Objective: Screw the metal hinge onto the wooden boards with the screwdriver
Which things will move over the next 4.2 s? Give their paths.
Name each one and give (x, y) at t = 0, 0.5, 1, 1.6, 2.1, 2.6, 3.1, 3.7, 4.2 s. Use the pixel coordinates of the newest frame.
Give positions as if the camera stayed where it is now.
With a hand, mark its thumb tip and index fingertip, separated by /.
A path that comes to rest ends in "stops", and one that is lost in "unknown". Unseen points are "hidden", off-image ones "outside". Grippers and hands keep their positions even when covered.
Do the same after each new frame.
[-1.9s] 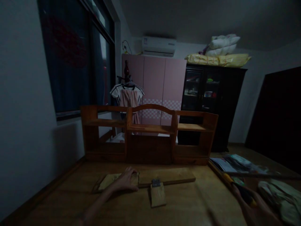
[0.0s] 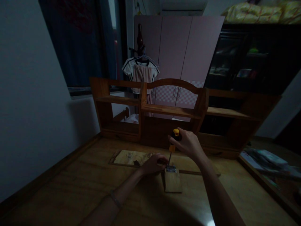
right hand: (169, 136)/(177, 137) (171, 135)/(178, 136) (169, 137)/(177, 137) (168, 137)/(178, 135) (174, 141)/(173, 132) (173, 140)/(169, 129) (172, 138)/(169, 128) (171, 141)/(169, 127) (169, 139)/(169, 131)

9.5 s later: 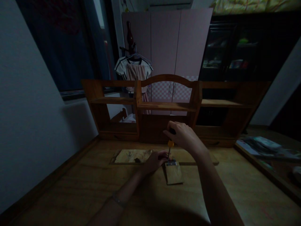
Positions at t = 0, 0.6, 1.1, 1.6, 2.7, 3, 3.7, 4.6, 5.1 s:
right hand: (167, 131)/(170, 131) (166, 131)/(165, 128) (166, 129)/(166, 125) (167, 131)/(166, 126) (167, 134)/(165, 126) (167, 131)/(167, 127) (166, 135)/(167, 128) (167, 132)/(167, 127) (166, 131)/(167, 123)

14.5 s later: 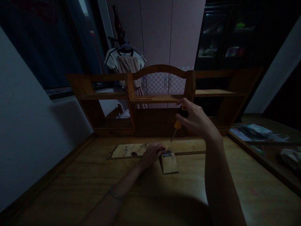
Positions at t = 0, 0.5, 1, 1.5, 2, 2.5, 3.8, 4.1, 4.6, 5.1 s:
yellow and black screwdriver: (178, 124) (181, 123) (182, 123) (184, 124) (187, 123) (192, 122) (174, 133) stops
small metal screw: hidden hidden hidden hidden (149, 138) hidden (83, 157) stops
left hand: (165, 151)/(165, 151) (165, 151)/(163, 150) (167, 151)/(164, 150) (167, 149)/(163, 149) (147, 138)/(145, 139) unknown
right hand: (178, 114)/(177, 106) (181, 114)/(180, 105) (183, 113)/(181, 105) (185, 113)/(183, 105) (189, 112)/(187, 104) (193, 111)/(192, 103) (173, 124)/(173, 120) (172, 125)/(171, 121) (170, 126)/(170, 123) (170, 123)/(171, 119)

